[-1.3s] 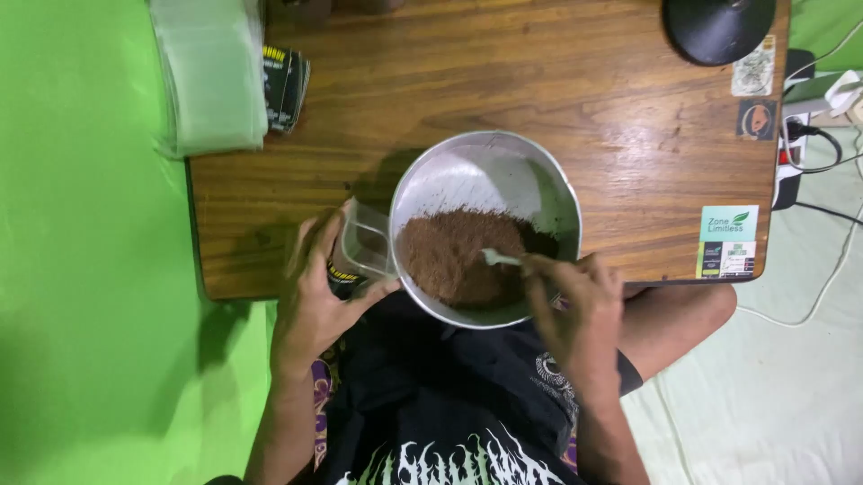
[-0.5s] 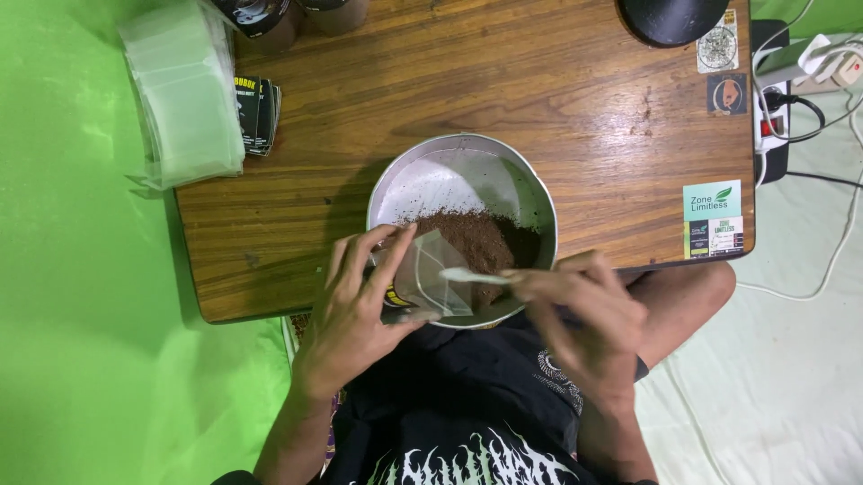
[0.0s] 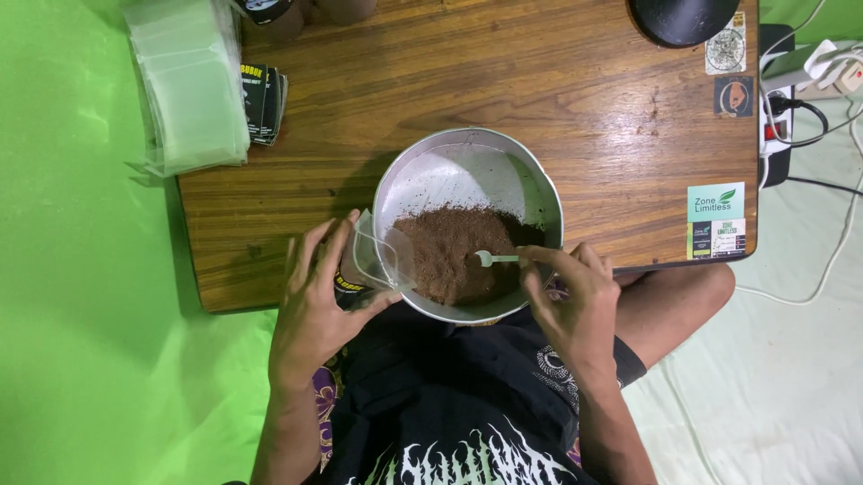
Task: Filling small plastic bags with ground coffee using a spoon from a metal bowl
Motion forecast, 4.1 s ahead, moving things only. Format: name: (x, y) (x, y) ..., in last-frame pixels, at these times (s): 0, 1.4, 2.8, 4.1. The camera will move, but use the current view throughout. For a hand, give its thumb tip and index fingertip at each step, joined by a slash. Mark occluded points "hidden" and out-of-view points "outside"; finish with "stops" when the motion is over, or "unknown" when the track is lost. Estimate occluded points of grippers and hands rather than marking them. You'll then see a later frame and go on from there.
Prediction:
small white plastic spoon: (502, 259) (489, 252) (496, 278) (482, 270)
clear plastic coffee pouch with black label: (369, 260) (383, 273) (418, 288) (409, 275)
left hand: (405, 300)/(354, 216) (407, 309)/(361, 226) (436, 326)/(403, 239) (435, 319)/(390, 228)
right hand: (523, 270)/(525, 249) (524, 262)/(525, 243) (548, 273)/(539, 274) (524, 271)/(524, 280)

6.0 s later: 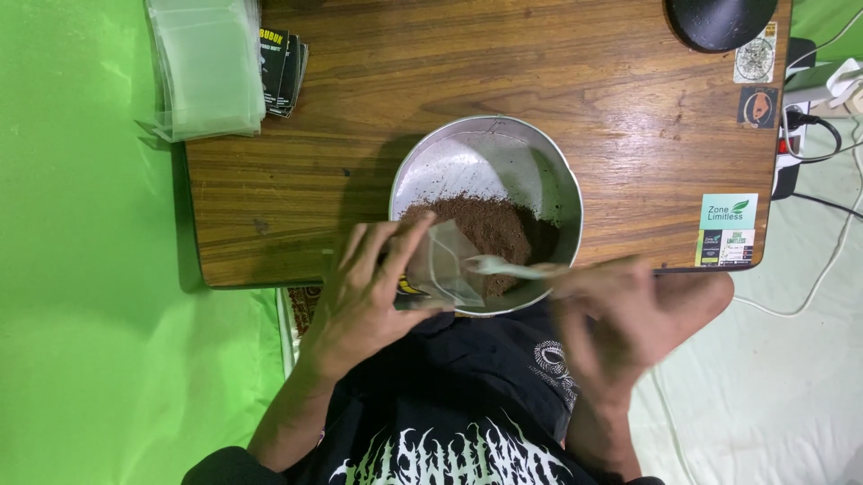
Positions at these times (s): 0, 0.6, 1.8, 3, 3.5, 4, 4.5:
small white plastic spoon: (507, 268) (493, 251) (499, 251) (517, 243) (515, 259) (496, 247) (466, 277)
clear plastic coffee pouch with black label: (440, 265) (348, 249) (357, 256) (393, 257) (428, 264) (362, 250) (445, 274)
left hand: (457, 308)/(423, 215) (396, 281)/(326, 193) (401, 293)/(338, 205) (421, 293)/(380, 206) (444, 305)/(406, 212) (403, 292)/(346, 201) (461, 318)/(437, 224)
right hand: (550, 273)/(544, 280) (522, 263)/(517, 252) (530, 258)/(524, 250) (560, 249)/(551, 240) (558, 259)/(570, 269) (518, 259)/(525, 241) (508, 298)/(504, 287)

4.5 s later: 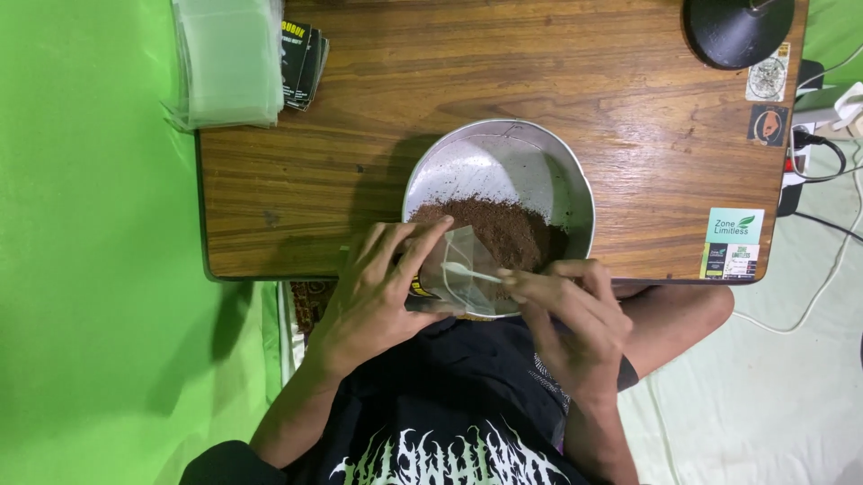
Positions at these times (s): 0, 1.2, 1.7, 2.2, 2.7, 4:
small white plastic spoon: (475, 273) (529, 259) (520, 256) (496, 271) (506, 257) (502, 260)
clear plastic coffee pouch with black label: (452, 271) (437, 259) (368, 248) (466, 269) (370, 243) (358, 254)
left hand: (465, 316)/(446, 221) (460, 307)/(428, 206) (407, 290)/(351, 198) (474, 298)/(467, 214) (410, 282)/(354, 193) (404, 290)/(348, 202)
right hand: (516, 296)/(512, 285) (568, 275)/(578, 271) (552, 260)/(545, 257) (540, 286)/(536, 290) (527, 262)/(524, 258) (533, 265)/(526, 262)

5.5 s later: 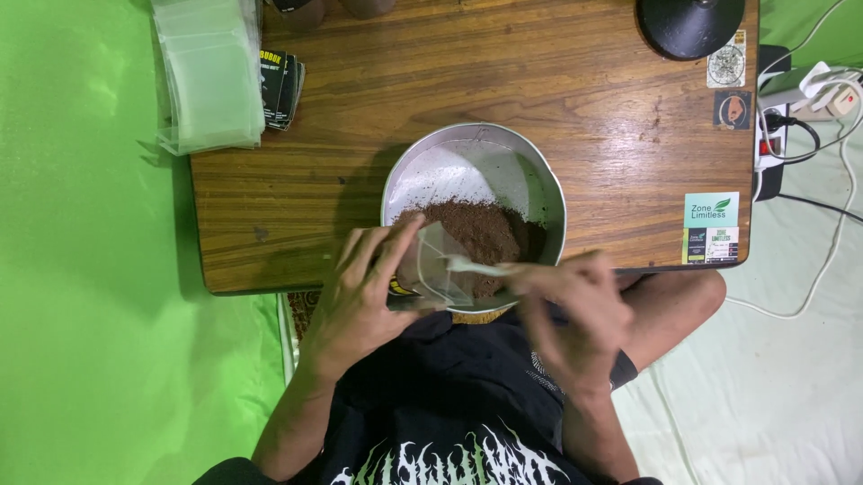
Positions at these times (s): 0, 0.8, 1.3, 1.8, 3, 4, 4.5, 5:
small white plastic spoon: (480, 268) (484, 246) (471, 263) (485, 250) (489, 246) (477, 253) (463, 271) (503, 247)
clear plastic coffee pouch with black label: (431, 267) (379, 259) (413, 265) (353, 264) (357, 266) (358, 258) (425, 269) (345, 254)
left hand: (449, 308)/(414, 215) (411, 293)/(361, 210) (439, 306)/(399, 214) (392, 298)/(342, 217) (388, 302)/(340, 221) (395, 298)/(337, 213) (451, 315)/(409, 217) (405, 260)/(331, 194)
right hand: (519, 277)/(512, 279) (505, 256)/(510, 238) (521, 277)/(511, 275) (511, 257)/(506, 250) (512, 257)/(516, 237) (501, 265)/(502, 248) (511, 294)/(502, 286) (521, 254)/(525, 270)

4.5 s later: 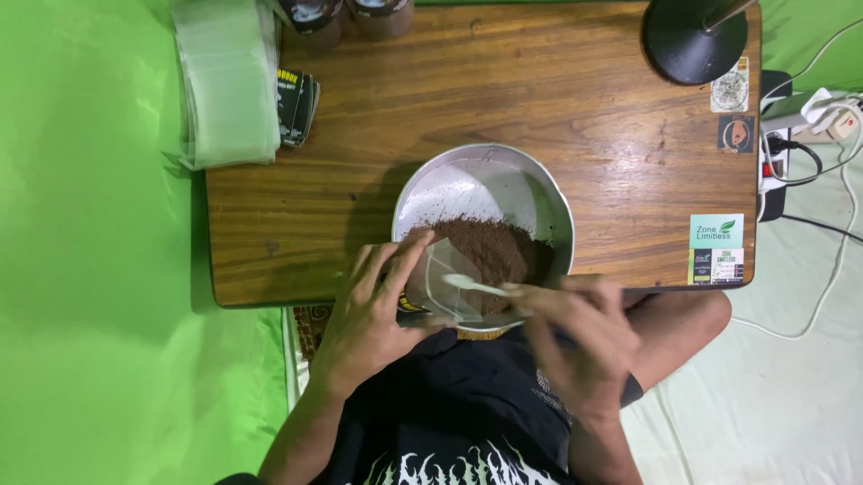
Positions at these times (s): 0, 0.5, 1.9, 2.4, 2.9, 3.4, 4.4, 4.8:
small white plastic spoon: (477, 286) (516, 262) (473, 220) (436, 244) (455, 237) (478, 231) (487, 221) (490, 240)
clear plastic coffee pouch with black label: (440, 282) (361, 265) (381, 258) (385, 259) (385, 263) (381, 266) (370, 260) (366, 260)
left hand: (463, 328)/(426, 231) (419, 272)/(349, 206) (411, 239)/(346, 195) (411, 236)/(348, 193) (413, 241)/(351, 195) (414, 244)/(351, 201) (404, 238)/(337, 198) (405, 240)/(340, 201)
right hand: (524, 309)/(517, 302) (534, 270)/(537, 286) (491, 213)/(488, 212) (450, 238)/(441, 241) (462, 228)/(464, 230) (484, 223)/(485, 228) (506, 216)/(505, 215) (506, 248)/(500, 237)

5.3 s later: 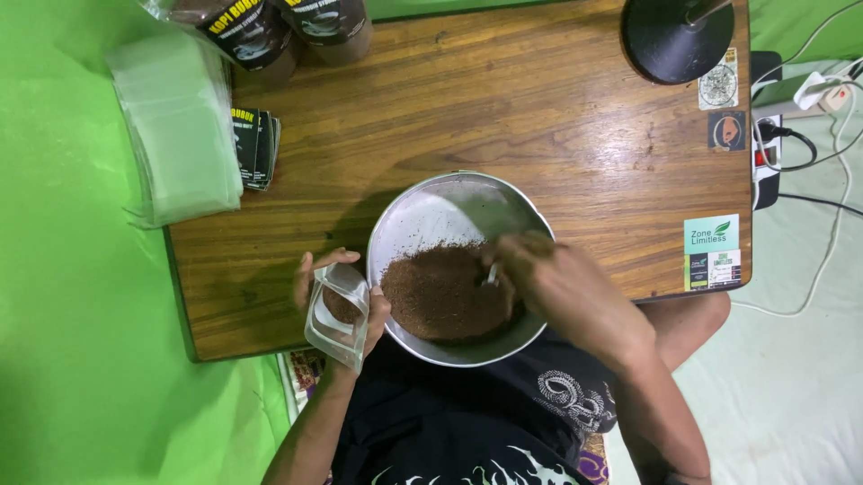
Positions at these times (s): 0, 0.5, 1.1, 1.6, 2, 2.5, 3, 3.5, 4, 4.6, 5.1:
small white plastic spoon: (492, 273) hidden hidden (477, 273) (475, 258) (434, 278) (438, 274) (470, 292) (489, 290) (491, 245) (444, 272)
clear plastic coffee pouch with black label: (338, 314) (335, 308) (333, 306) (339, 306) (341, 301) (349, 307) (359, 311) (357, 310) (346, 310) stops
left hand: (382, 276)/(306, 254) (382, 268)/(319, 243) (387, 272)/(318, 240) (392, 269)/(314, 247) (378, 275)/(307, 246) (386, 281)/(319, 245) (389, 282)/(329, 246) (389, 284)/(333, 249) (386, 283)/(324, 248) stops
right hand: (518, 275)/(506, 269) (522, 292)/(485, 265) (526, 289)/(492, 258) (493, 272)/(484, 262) (487, 259)/(491, 255) (437, 271)/(445, 275) (443, 270)/(454, 271) (489, 293)/(503, 298) (521, 288)/(511, 285) (512, 242)/(501, 233) (451, 266)/(446, 265)

